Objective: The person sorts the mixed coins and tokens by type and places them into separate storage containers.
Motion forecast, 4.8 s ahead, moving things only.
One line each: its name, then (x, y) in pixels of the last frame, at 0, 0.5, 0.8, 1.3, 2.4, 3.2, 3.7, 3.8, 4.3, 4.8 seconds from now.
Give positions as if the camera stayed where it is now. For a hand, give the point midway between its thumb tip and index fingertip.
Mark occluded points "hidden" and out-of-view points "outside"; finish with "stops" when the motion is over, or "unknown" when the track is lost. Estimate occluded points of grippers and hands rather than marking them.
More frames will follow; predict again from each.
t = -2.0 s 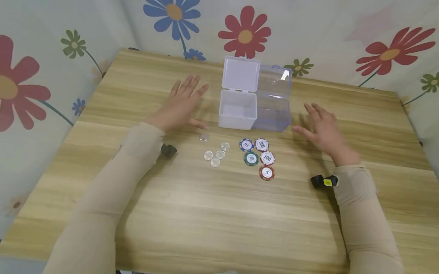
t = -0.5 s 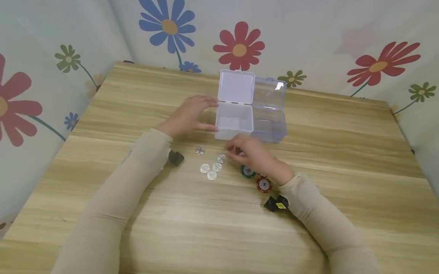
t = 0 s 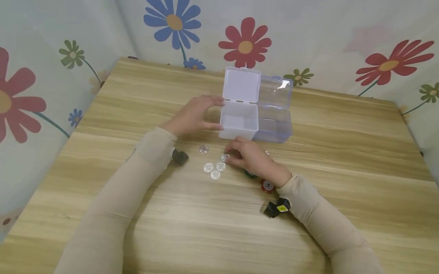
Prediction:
silver coin: (225, 158) (225, 157) (226, 157) (226, 157) (237, 126) (233, 122) hidden hidden hidden hidden
right hand: (221, 156) (221, 157) (221, 156) (222, 157) (235, 125) (227, 121) (224, 125) stops

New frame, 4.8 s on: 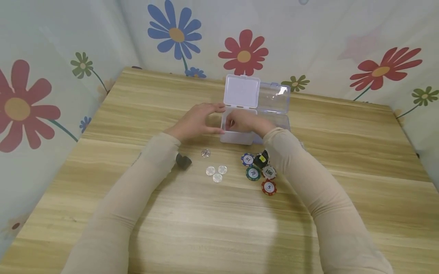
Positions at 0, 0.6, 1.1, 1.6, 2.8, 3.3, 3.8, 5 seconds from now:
right hand: (224, 130) (224, 122) (225, 132) (222, 155) (217, 168) (218, 168) (219, 166) (223, 161)

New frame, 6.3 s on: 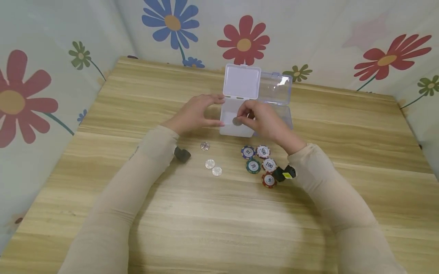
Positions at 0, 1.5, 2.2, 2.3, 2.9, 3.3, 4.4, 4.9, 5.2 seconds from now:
right hand: (233, 121) (227, 120) (229, 121) (229, 121) (229, 121) (229, 116) (228, 116) (226, 134) (224, 143)

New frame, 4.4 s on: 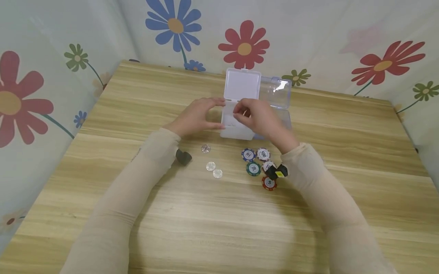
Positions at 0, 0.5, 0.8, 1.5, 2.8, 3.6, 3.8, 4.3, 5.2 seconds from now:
silver coin: (217, 174) (217, 174) (217, 174) (217, 174) (217, 172) (219, 170) (219, 170) (219, 171) (227, 157)
right hand: (229, 117) (227, 135) (225, 144) (221, 158) (213, 171) (215, 170) (216, 170) (215, 170) (225, 156)

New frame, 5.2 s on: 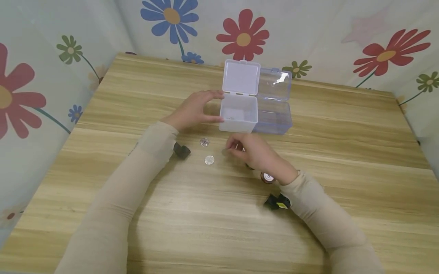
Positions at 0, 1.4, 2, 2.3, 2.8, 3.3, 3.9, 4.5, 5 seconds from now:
silver coin: (226, 151) (237, 111) (233, 114) hidden hidden hidden hidden hidden hidden
right hand: (224, 150) (233, 109) (229, 113) (229, 115) (229, 116) (229, 115) (228, 112) (225, 109) (224, 113)

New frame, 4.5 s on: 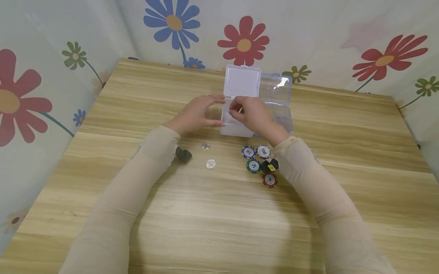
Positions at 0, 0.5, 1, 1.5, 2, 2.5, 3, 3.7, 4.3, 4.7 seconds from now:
right hand: (226, 113) (225, 116) (222, 122) (215, 139) (210, 150) (208, 157) (206, 161) stops

